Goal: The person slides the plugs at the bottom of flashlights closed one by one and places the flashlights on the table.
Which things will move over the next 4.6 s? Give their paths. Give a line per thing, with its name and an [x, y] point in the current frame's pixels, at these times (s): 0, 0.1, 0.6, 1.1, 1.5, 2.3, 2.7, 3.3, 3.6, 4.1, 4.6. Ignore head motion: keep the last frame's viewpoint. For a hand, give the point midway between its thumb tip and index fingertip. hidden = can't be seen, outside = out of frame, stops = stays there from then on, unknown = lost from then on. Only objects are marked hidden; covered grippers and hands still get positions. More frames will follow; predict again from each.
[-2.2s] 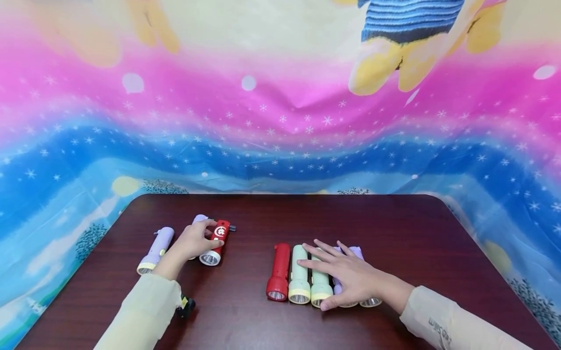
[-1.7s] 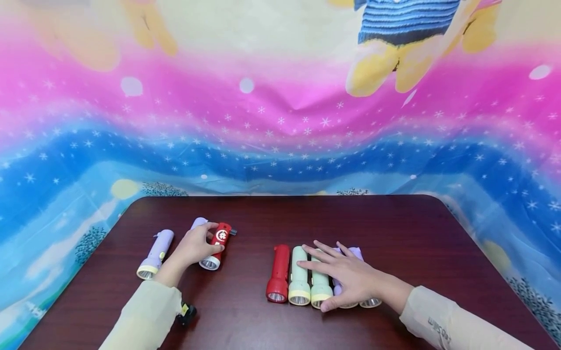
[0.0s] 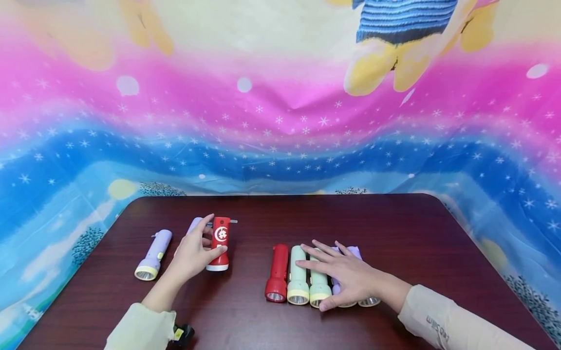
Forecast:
red flashlight with white flower logo: [219, 244] [221, 244] [228, 246] [236, 247] [242, 249] [252, 252] [257, 251] [272, 250] [276, 252] [280, 252] [284, 252]
left hand: [221, 232] [223, 232] [230, 233] [239, 234] [245, 235] [254, 239] [260, 238] [273, 237] [279, 239] [282, 239] [285, 238]

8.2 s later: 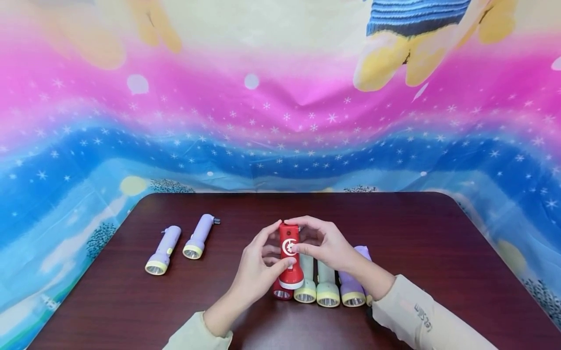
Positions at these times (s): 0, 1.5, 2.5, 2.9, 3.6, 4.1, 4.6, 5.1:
red flashlight with white flower logo: [290, 256] [291, 256] [280, 257] [267, 255] [254, 255] [256, 259] [261, 265] [263, 264]
left hand: [291, 242] [292, 241] [281, 242] [268, 241] [255, 241] [259, 245] [266, 250] [266, 251]
right hand: [291, 237] [291, 237] [306, 236] [321, 247] [325, 273] [323, 281] stops

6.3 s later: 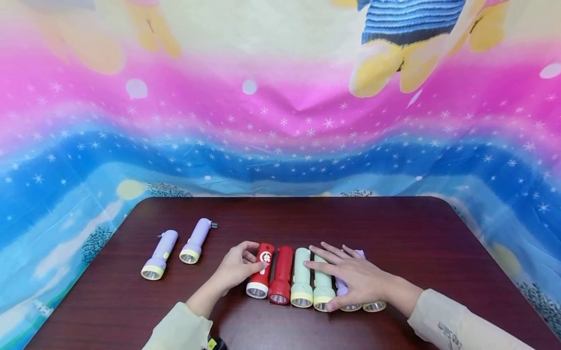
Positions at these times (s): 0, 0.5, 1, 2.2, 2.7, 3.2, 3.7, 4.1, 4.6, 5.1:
left hand: [266, 257] [264, 258] [254, 254] [190, 225] [191, 228] [197, 231] [199, 233] [201, 234] [198, 232] [193, 231]

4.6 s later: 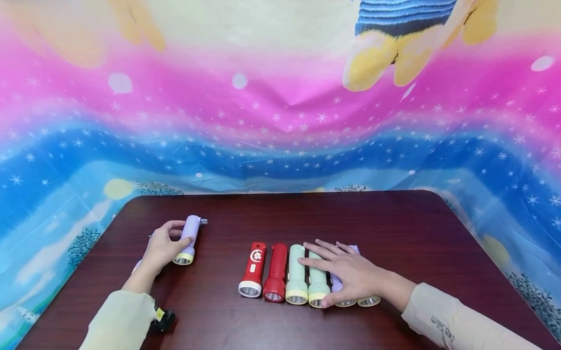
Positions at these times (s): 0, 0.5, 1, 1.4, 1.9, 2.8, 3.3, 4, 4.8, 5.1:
lavender flashlight with yellow rim: [188, 240] [184, 239] [186, 240] [193, 238] [200, 238] [217, 238] [224, 239] [236, 241] [253, 243] [259, 246]
left hand: [190, 232] [185, 231] [187, 231] [192, 229] [199, 228] [216, 228] [225, 229] [237, 231] [255, 233] [261, 236]

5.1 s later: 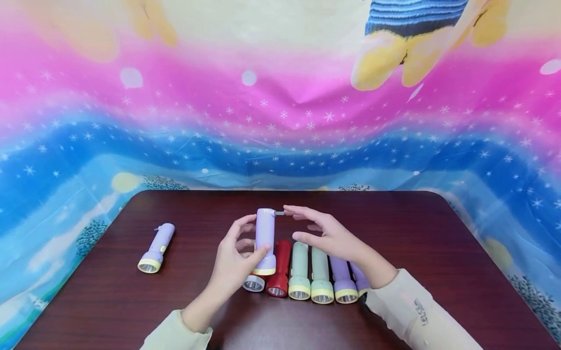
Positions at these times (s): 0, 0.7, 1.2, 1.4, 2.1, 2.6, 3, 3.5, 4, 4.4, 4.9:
lavender flashlight with yellow rim: [265, 241] [276, 242] [279, 242] [280, 243] [281, 247] [281, 250] [283, 253] [283, 247] [280, 244] [272, 247] [251, 246]
left hand: [266, 231] [277, 233] [281, 233] [283, 233] [283, 237] [284, 240] [287, 242] [286, 237] [284, 234] [275, 238] [254, 236]
right hand: [292, 222] [286, 222] [288, 223] [289, 224] [287, 228] [287, 231] [288, 233] [288, 228] [288, 225] [294, 224] [316, 232]

